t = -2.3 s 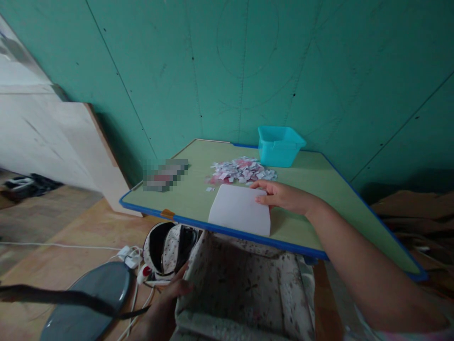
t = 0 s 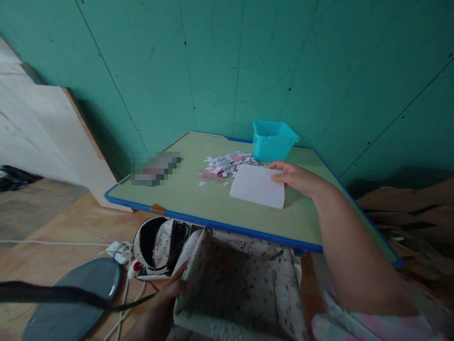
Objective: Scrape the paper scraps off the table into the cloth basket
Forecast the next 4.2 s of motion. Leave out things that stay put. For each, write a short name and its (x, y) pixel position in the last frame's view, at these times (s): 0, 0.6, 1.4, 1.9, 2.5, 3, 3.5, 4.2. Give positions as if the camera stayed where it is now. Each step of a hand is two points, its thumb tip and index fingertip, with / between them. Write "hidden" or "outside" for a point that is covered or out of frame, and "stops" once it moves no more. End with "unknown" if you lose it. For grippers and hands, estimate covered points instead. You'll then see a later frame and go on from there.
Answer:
white paper sheet: (258, 186) (241, 198) (240, 195) (237, 197) (234, 203) (240, 177) (270, 192) (263, 204)
patterned cloth basket: (243, 285) (245, 286) (245, 286) (247, 286) (250, 285) (253, 286) (257, 291) (269, 296)
right hand: (271, 180)/(266, 171) (256, 192)/(251, 183) (254, 189)/(249, 180) (252, 190)/(247, 182) (251, 195)/(244, 186) (259, 174)/(256, 165) (286, 187)/(281, 181) (280, 198)/(275, 189)

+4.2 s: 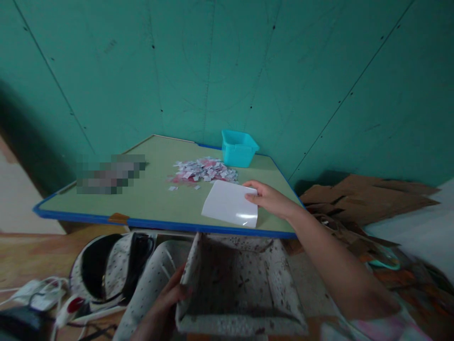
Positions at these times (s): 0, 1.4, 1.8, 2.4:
white paper sheet: (231, 204) (219, 173) (226, 173) (221, 175)
patterned cloth basket: (238, 284) hidden (199, 277) (197, 280)
right hand: (245, 198)/(240, 191) (229, 164)/(226, 160) (234, 161)/(231, 159) (230, 164)/(227, 160)

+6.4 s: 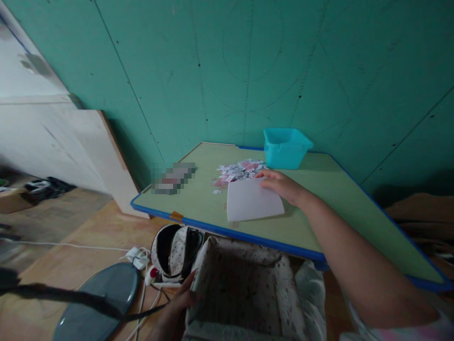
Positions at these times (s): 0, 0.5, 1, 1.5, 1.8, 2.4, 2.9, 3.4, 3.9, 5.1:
white paper sheet: (253, 200) (247, 193) (244, 195) (241, 202) (239, 204) (239, 206) (237, 209) (236, 211) (237, 212) (238, 215)
patterned cloth basket: hidden hidden (240, 289) (232, 283) (234, 283) stops
right hand: (260, 184)/(255, 180) (257, 183)/(252, 177) (255, 187)/(250, 180) (252, 193)/(247, 187) (250, 195)/(246, 189) (251, 197)/(248, 190) (250, 200)/(246, 193) (249, 202)/(246, 196) (249, 202)/(247, 197) (250, 206)/(246, 199)

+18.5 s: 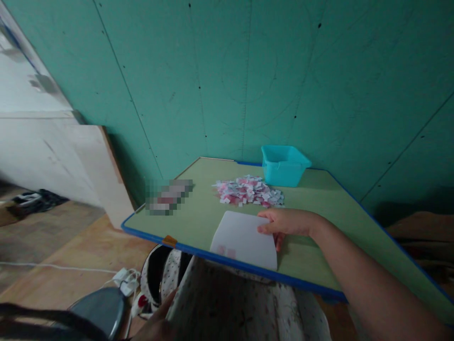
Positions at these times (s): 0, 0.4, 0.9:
white paper sheet: (245, 241) (244, 245) (241, 216)
left hand: (170, 332)/(181, 288) (178, 323)/(189, 283) (187, 316)/(197, 279)
right hand: (258, 234)/(257, 232) (258, 236)/(254, 235) (256, 209)/(252, 205)

